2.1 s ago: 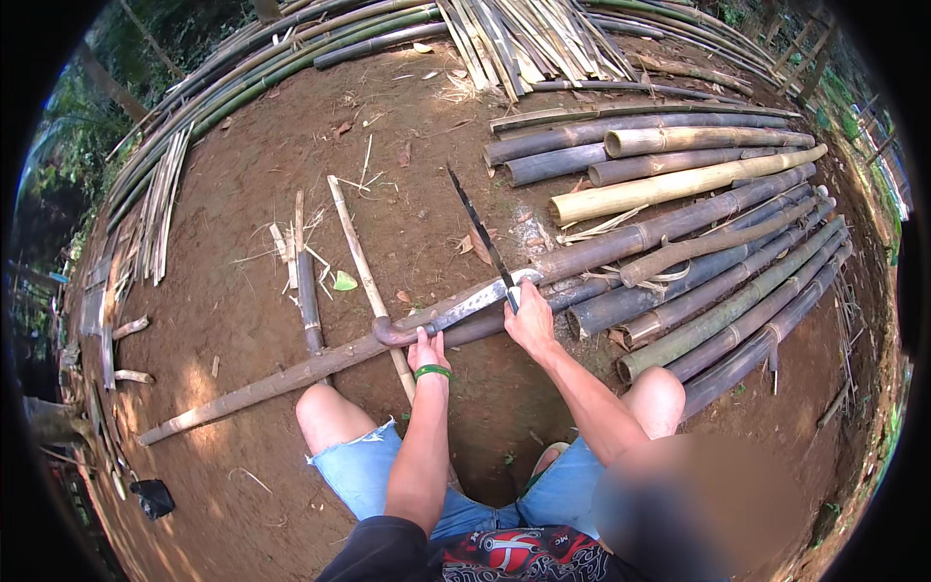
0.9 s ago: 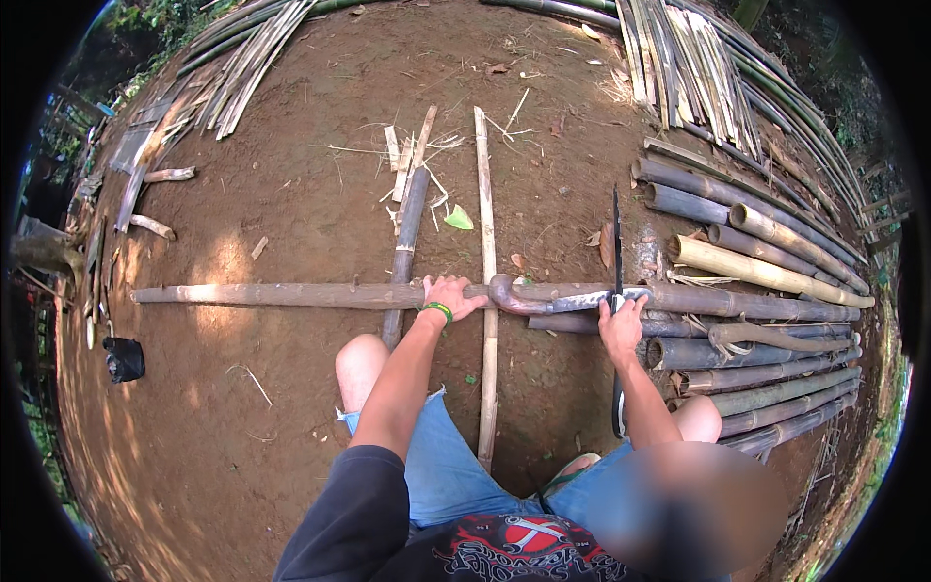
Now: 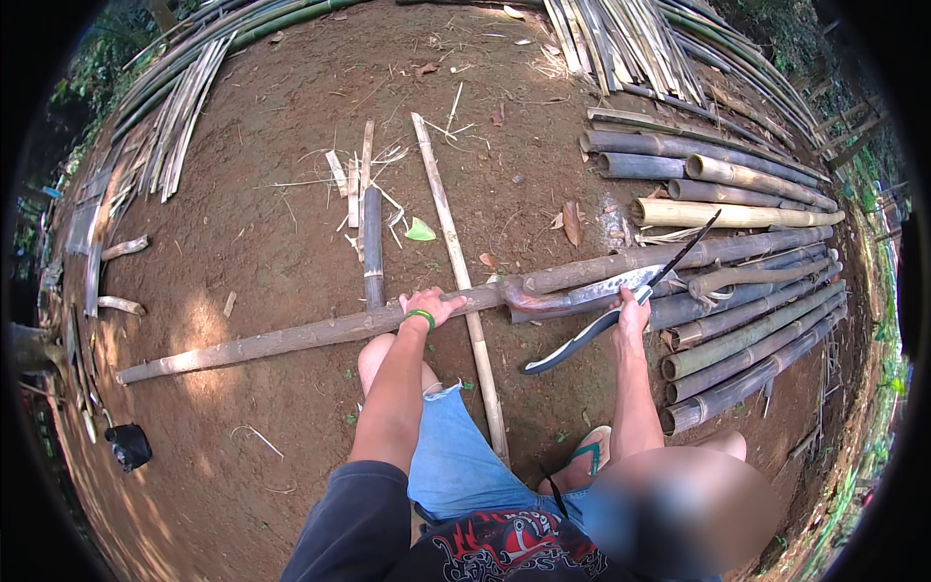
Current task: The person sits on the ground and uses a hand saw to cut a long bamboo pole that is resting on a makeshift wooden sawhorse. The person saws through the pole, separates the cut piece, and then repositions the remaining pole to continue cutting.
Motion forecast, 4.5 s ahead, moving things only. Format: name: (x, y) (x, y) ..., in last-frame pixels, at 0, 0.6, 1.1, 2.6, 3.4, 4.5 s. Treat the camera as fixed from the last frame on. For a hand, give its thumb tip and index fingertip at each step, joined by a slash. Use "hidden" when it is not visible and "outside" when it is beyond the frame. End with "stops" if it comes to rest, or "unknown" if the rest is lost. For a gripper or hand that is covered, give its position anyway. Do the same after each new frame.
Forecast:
long brown wooden pole: (390, 317) (443, 298) (461, 289) (439, 294) (435, 304) (438, 309)
hand saw with black and white handle: (640, 294) (640, 315) (660, 300) (576, 334) (560, 320) (554, 316)
machete with curved wooden handle: (579, 297) (613, 340) stops
left hand: (466, 300)/(439, 294) (461, 300)/(435, 293) (463, 292)/(437, 287) (537, 271)/(510, 271) (539, 273)/(514, 278) (521, 303)/(512, 281)
right hand: (622, 285)/(626, 286) (630, 316)/(638, 314) (648, 304)/(656, 294) (566, 329)/(573, 341) (550, 315)/(559, 328) (544, 315)/(558, 319)

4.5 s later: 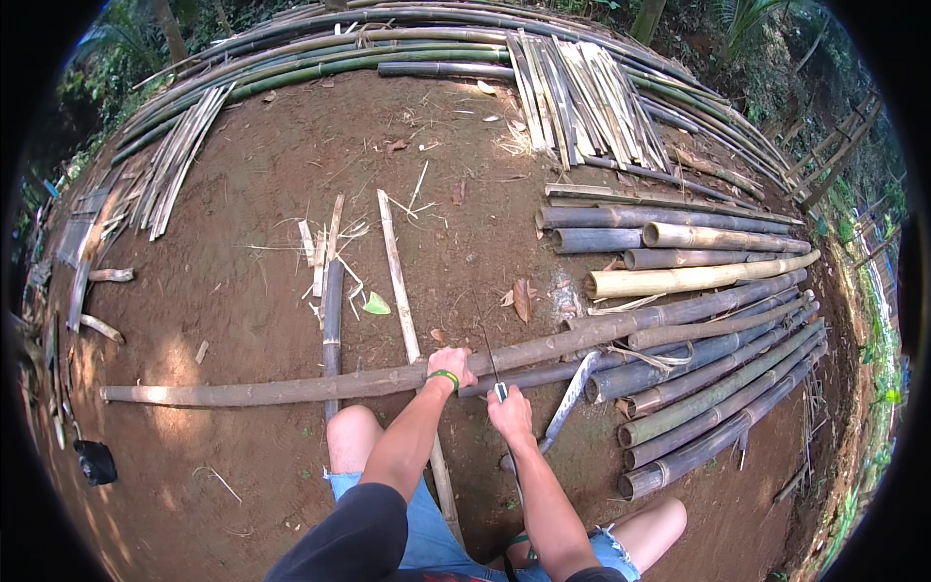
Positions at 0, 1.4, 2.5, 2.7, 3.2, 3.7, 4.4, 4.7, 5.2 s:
hand saw with black and white handle: (500, 390) (502, 391) (507, 440) (505, 414) (506, 402) (503, 397) (516, 437) (528, 446) (520, 452)
left hand: (470, 378)/(463, 356) (473, 397)/(454, 380) (465, 400)/(446, 382) (469, 399)/(453, 378) (473, 398)/(453, 380) (471, 397)/(452, 379) (470, 397)/(452, 377) (470, 393)/(455, 364) (478, 390)/(449, 371)
right hand: (489, 390)/(505, 393) (493, 398)/(504, 406) (498, 442)/(508, 449) (496, 420)/(505, 428) (497, 410)/(505, 419) (495, 404)/(505, 414) (503, 453)/(516, 432) (510, 458)/(521, 460) (507, 461)/(514, 471)

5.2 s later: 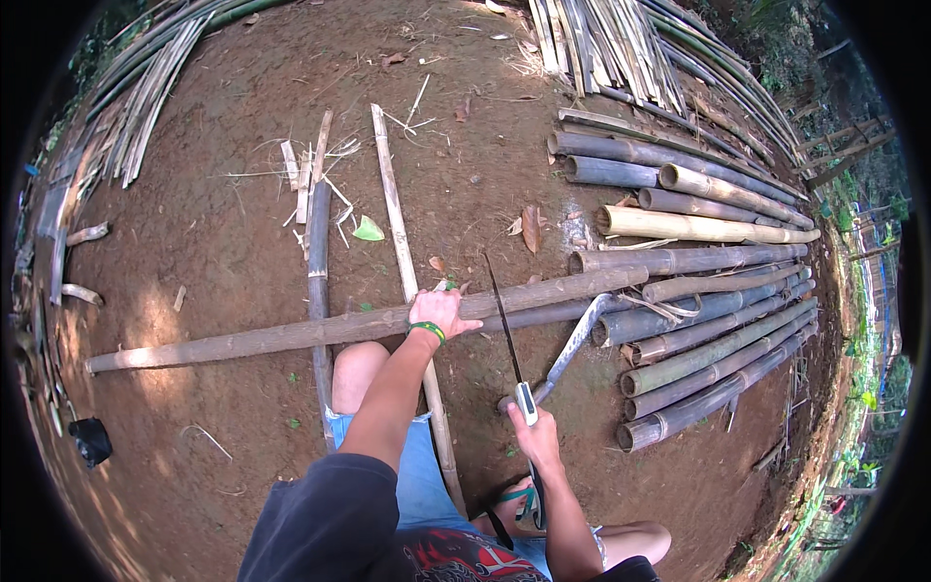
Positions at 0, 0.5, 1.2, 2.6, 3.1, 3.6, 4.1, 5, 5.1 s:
hand saw with black and white handle: (525, 397) (515, 373) (513, 356) (506, 316) (514, 363) (518, 394) (523, 408) (510, 330) (512, 374)
right hand: (512, 407)/(518, 417) (504, 382)/(510, 397) (505, 375)/(511, 386) (498, 340)/(502, 352) (504, 376)/(508, 388) (505, 399)/(509, 406) (510, 410)/(514, 418) (503, 356)/(506, 363) (505, 387)/(507, 392)

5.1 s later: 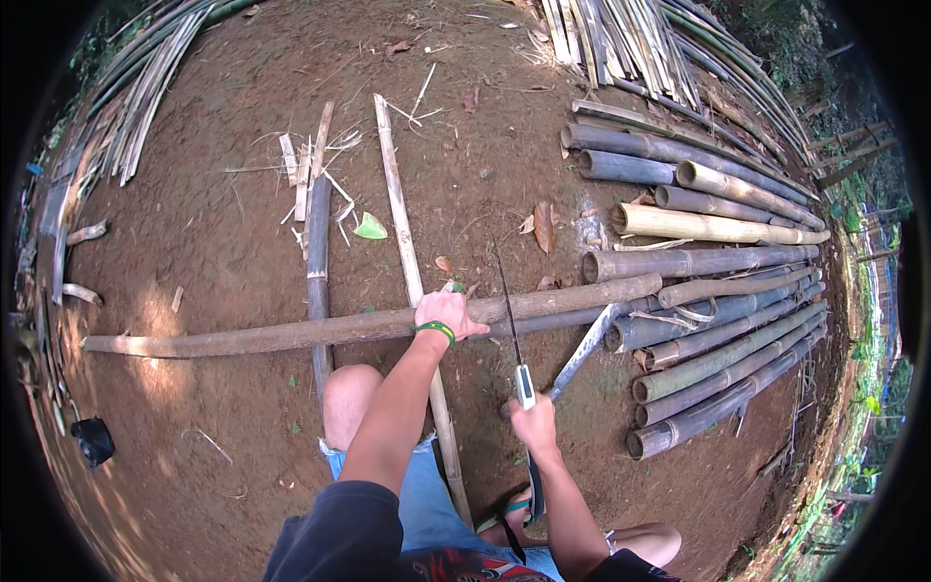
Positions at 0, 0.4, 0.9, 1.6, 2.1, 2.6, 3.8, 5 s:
hand saw with black and white handle: (524, 381) (519, 358) (521, 388) (519, 338) (517, 344) (514, 336) (512, 318) (517, 422)
left hand: (489, 332)/(457, 309) (491, 333)/(456, 309) (491, 334)/(452, 314) (494, 334)/(462, 305) (493, 330)/(460, 309) (492, 328)/(454, 302) (493, 325)/(465, 290) (487, 340)/(458, 311)
right hand: (516, 396)/(518, 400) (511, 379)/(513, 386) (511, 398)/(514, 404) (509, 367)/(513, 373) (510, 370)/(512, 378) (505, 356)/(507, 361) (503, 344)/(507, 345) (506, 431)/(509, 436)

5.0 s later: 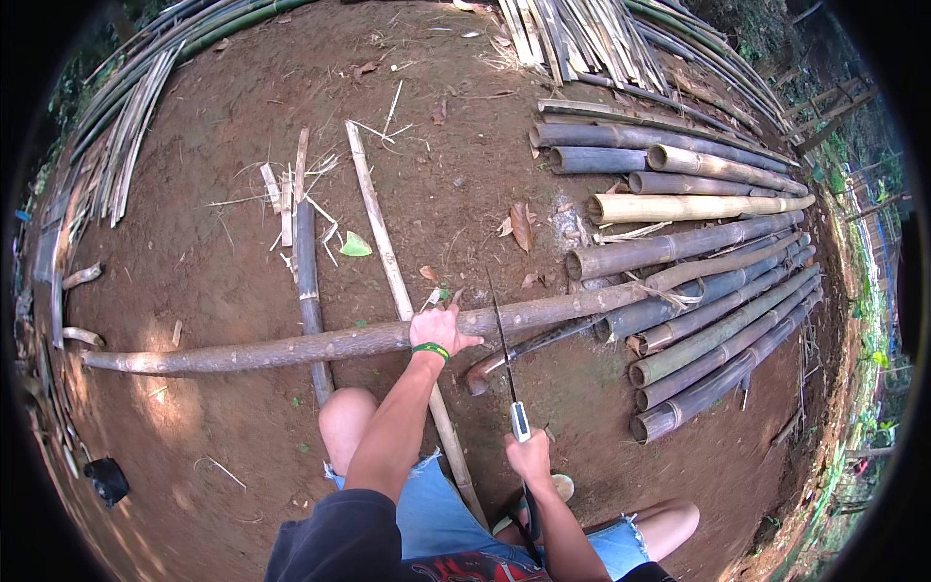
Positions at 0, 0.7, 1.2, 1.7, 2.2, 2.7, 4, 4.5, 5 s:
hand saw with black and white handle: (519, 416) (514, 332) (512, 378) (520, 419) (518, 408) (510, 343) (499, 339) (504, 341) (508, 347)
machete with curved wooden handle: (535, 343) (535, 343) (535, 343) (535, 343) (535, 343) (535, 343) (453, 394) (323, 258) (348, 265)
left hand: (481, 340)/(450, 315) (495, 338)/(463, 309) (486, 339)/(453, 315) (483, 339)/(451, 313) (487, 336)/(456, 310) (494, 345)/(479, 331) (395, 407)/(383, 389) (286, 323)/(279, 316) (475, 337)/(455, 298)
right hand: (510, 426)/(513, 431) (506, 361)/(507, 368) (504, 394)/(507, 399) (508, 423)/(512, 429) (511, 420)/(513, 426) (502, 366)/(503, 369) (494, 363)/(498, 377) (496, 364)/(499, 373) (496, 365)/(500, 368)

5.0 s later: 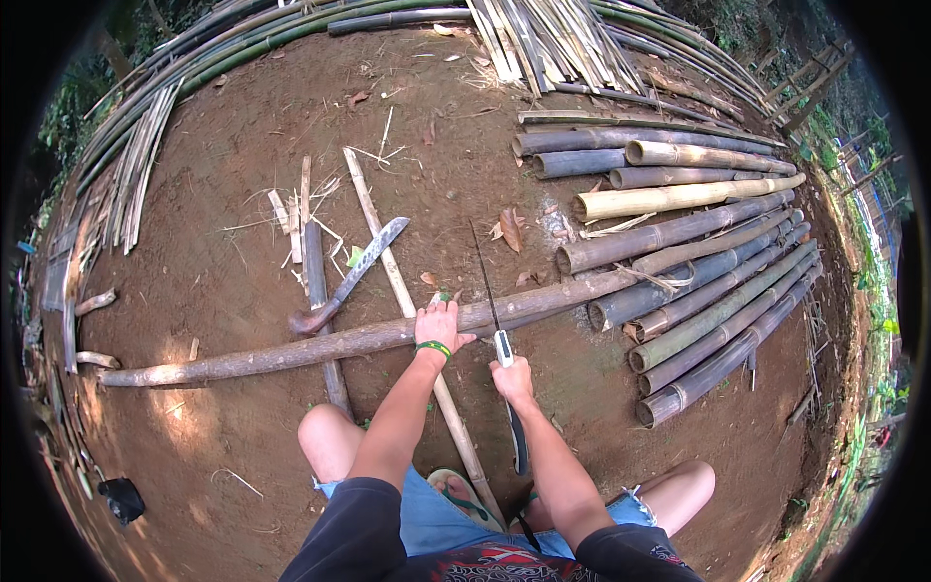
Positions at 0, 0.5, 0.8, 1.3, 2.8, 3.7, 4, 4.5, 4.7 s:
hand saw with black and white handle: (503, 345) (508, 342) (515, 402) (510, 380) (504, 350) (510, 374) (506, 347) (517, 392) (516, 394)
right hand: (493, 363)/(498, 366) (502, 367)/(506, 375) (506, 408)/(511, 415) (505, 393)/(507, 400) (500, 369)/(505, 371) (505, 389)/(508, 394) (502, 375)/(507, 383) (507, 402)/(511, 410) (510, 407)/(513, 414)

